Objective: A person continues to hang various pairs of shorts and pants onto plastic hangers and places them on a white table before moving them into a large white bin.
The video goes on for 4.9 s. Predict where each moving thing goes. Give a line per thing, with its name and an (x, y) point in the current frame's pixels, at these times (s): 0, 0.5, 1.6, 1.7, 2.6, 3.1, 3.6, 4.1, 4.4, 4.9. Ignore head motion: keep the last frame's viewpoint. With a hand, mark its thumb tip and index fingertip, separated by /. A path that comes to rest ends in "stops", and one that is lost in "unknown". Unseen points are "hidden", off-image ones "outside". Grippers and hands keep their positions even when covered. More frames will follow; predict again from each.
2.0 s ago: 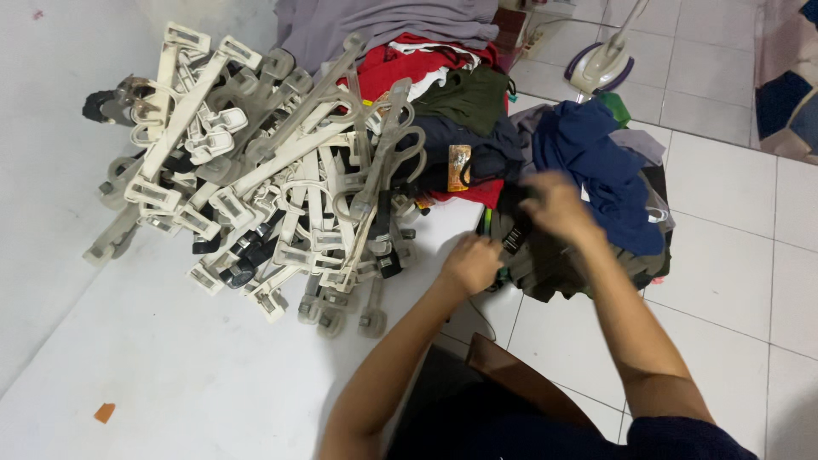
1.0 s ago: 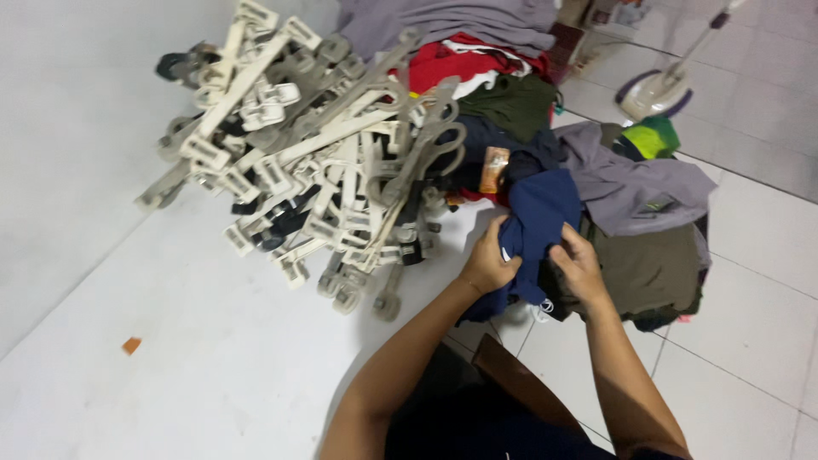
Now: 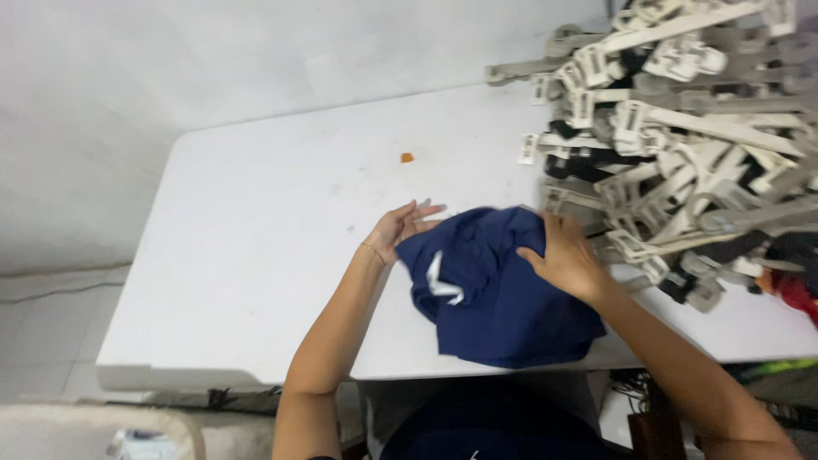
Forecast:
navy blue shorts: (501, 287) (502, 292) (489, 263) (486, 256) (453, 267) (448, 269) (443, 267) (448, 261) (448, 263) (443, 267)
left hand: (420, 209)/(444, 216) (445, 317)/(421, 260) (391, 216)/(357, 213) (410, 238)/(376, 238) (353, 221)/(341, 203) (384, 387)/(394, 364) (380, 287)/(376, 283) (388, 298)/(357, 272) (434, 364)/(426, 330) (404, 330)/(410, 316)
right hand: (521, 254)/(542, 221) (486, 288)/(443, 246) (484, 218)/(494, 208) (474, 338)/(472, 296) (506, 180)/(506, 172) (555, 368)/(540, 339) (528, 256)/(535, 258) (510, 260)/(508, 247) (509, 301)/(517, 305) (496, 300)/(491, 293)

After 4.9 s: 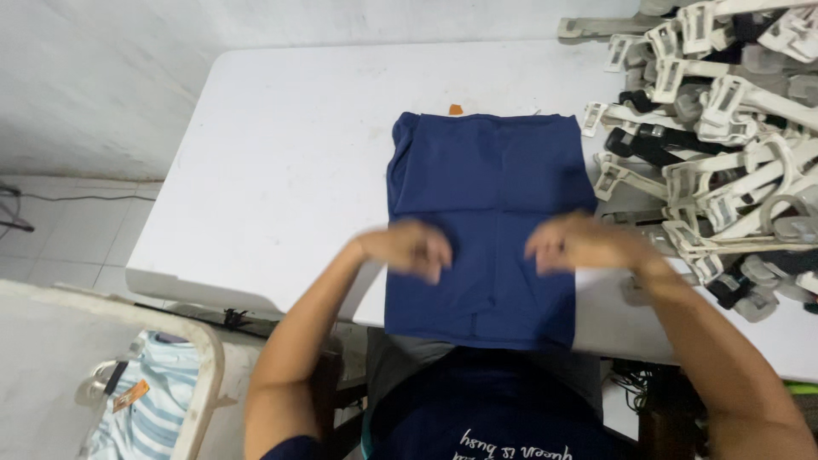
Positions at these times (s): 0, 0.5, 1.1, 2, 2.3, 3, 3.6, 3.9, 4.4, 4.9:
left hand: (437, 286)/(445, 273) (439, 136)/(415, 124) (391, 301)/(386, 289) (397, 283)/(383, 283) (385, 261)/(386, 242) (498, 245)/(501, 238) (445, 135)/(448, 108) (514, 160)/(523, 138) (511, 162)/(512, 160) (509, 173)/(507, 171)
right hand: (537, 273)/(532, 265) (551, 151)/(569, 116) (595, 319)/(582, 331) (391, 129)/(391, 123) (402, 146)/(389, 127) (545, 131)/(557, 107) (548, 139)/(543, 128) (547, 166)/(555, 161) (555, 142)/(546, 150) (542, 152)/(554, 135)

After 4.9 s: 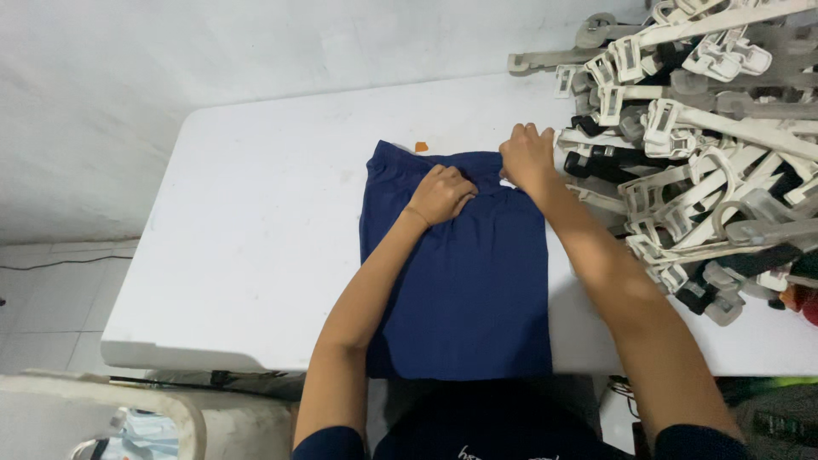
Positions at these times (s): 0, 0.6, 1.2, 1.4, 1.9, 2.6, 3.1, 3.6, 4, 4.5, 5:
clear plastic clip hanger: hidden hidden hidden hidden hidden outside outside outside outside (699, 171) (465, 189)
left hand: (474, 201)/(472, 199) (470, 205)/(471, 207) (453, 165)/(447, 160) (408, 166)/(381, 153) (442, 205)/(429, 175) (438, 283)/(419, 248) (517, 310)/(490, 293) (771, 253)/(790, 229) (776, 207)/(784, 199) (591, 176)/(594, 166) (408, 198)/(400, 180)
right hand: (503, 177)/(512, 160) (498, 178)/(496, 176) (490, 182)/(501, 171) (504, 153)/(523, 144) (452, 192)/(462, 168) (459, 309)/(456, 257) (584, 368)/(548, 326) outside outside (775, 204)/(774, 172) (527, 216)/(519, 192)

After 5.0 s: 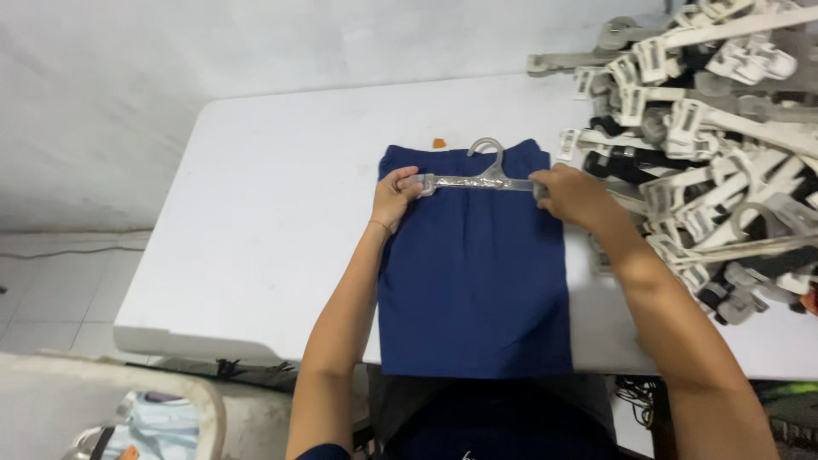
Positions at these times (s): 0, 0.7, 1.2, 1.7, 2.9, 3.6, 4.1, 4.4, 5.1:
clear plastic clip hanger: (483, 183) (465, 182) (469, 180) (470, 180) (488, 155) (458, 138) (454, 139) (461, 139) (458, 165)
left hand: (426, 189)/(418, 172) (401, 187)/(399, 170) (408, 193)/(408, 177) (406, 192)/(408, 180) (403, 158)/(393, 153) (396, 163)/(391, 160) (395, 161)/(384, 161) (394, 159)/(384, 157) (392, 187)/(383, 183)
right hand: (544, 211)/(536, 187) (405, 188)/(408, 180) (407, 184)/(421, 189) (409, 209)/(408, 186) (429, 153)/(427, 146) (399, 152)/(390, 147) (475, 110)/(479, 114) (525, 146)/(528, 152) (524, 171)/(527, 172)

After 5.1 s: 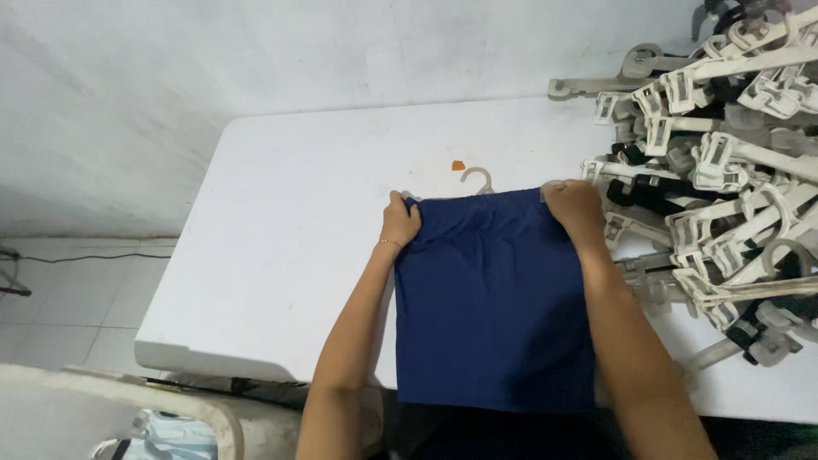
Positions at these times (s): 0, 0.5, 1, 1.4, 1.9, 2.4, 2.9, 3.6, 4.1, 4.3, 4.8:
left hand: (416, 211)/(407, 207) (418, 209)/(408, 207) (419, 207)/(416, 212) (420, 206)/(416, 201) (420, 206)/(419, 203) (416, 205)/(419, 206) (425, 205)/(425, 212) (428, 210)/(424, 210) (428, 211)/(422, 207) (429, 213)/(423, 204) (426, 209)/(421, 197)
right hand: (552, 200)/(554, 200) (558, 214)/(563, 221) (437, 210)/(434, 209) (434, 228)/(430, 201) (431, 224)/(422, 205) (430, 225)/(415, 194) (411, 243)/(416, 233) (441, 211)/(457, 203) (433, 223)/(427, 202) (432, 223)/(428, 205) (517, 224)/(525, 212)

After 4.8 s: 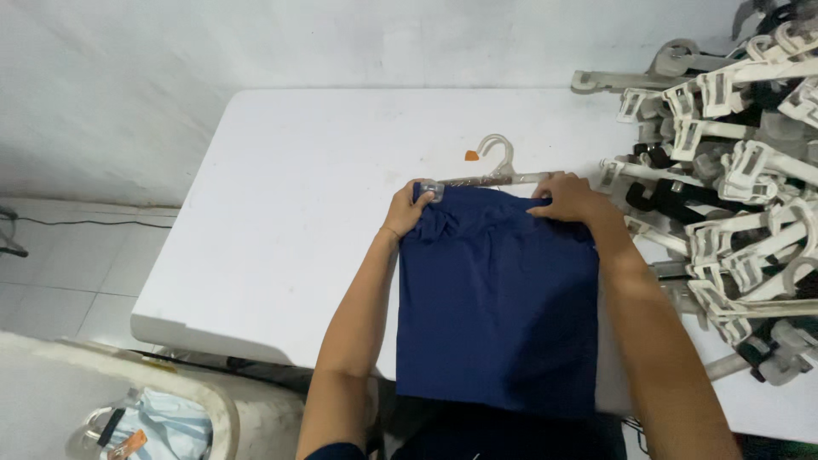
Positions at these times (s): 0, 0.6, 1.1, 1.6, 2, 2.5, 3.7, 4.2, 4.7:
left hand: (434, 197)/(430, 185) (442, 203)/(438, 191) (442, 207)/(423, 205) (438, 195)/(425, 193) (440, 198)/(425, 193) (440, 210)/(427, 199) (441, 205)/(432, 188) (445, 208)/(435, 198) (446, 209)/(443, 197)
right hand: (527, 219)/(536, 206) (542, 222)/(549, 201) (539, 225)/(544, 211) (543, 225)/(542, 206) (542, 226)/(542, 207) (544, 230)/(545, 202) (461, 217)/(475, 200) stops

